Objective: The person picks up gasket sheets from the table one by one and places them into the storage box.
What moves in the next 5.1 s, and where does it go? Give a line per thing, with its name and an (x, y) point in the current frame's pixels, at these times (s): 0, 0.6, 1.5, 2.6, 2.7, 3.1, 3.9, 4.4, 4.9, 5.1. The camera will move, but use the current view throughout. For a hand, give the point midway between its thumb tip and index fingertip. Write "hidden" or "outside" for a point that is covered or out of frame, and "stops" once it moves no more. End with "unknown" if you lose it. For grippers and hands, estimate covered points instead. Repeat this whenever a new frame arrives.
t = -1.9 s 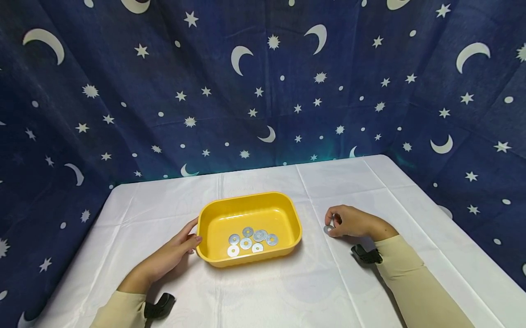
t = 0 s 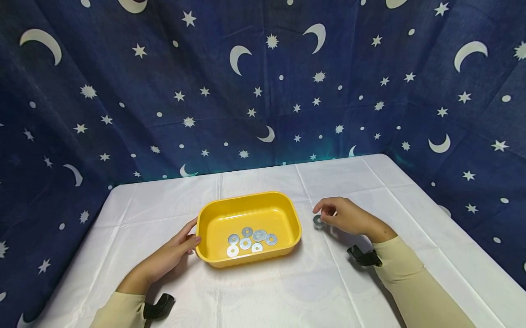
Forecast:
round silver metal washer: (318, 220) (312, 210) (287, 205) (260, 213) (260, 214) (259, 217) (258, 221) stops
right hand: (321, 217) (315, 209) (290, 204) (262, 214) (261, 215) (260, 218) (259, 221) stops

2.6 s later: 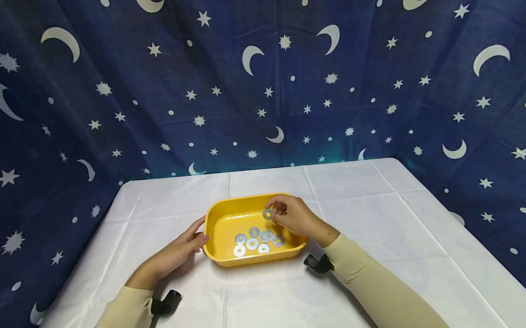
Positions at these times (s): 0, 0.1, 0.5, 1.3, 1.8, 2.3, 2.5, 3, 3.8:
round silver metal washer: (268, 214) (268, 215) (267, 218) (266, 222) stops
right hand: (270, 215) (270, 216) (268, 219) (267, 222) (269, 223) (268, 224) (267, 223) (267, 213) (288, 211)

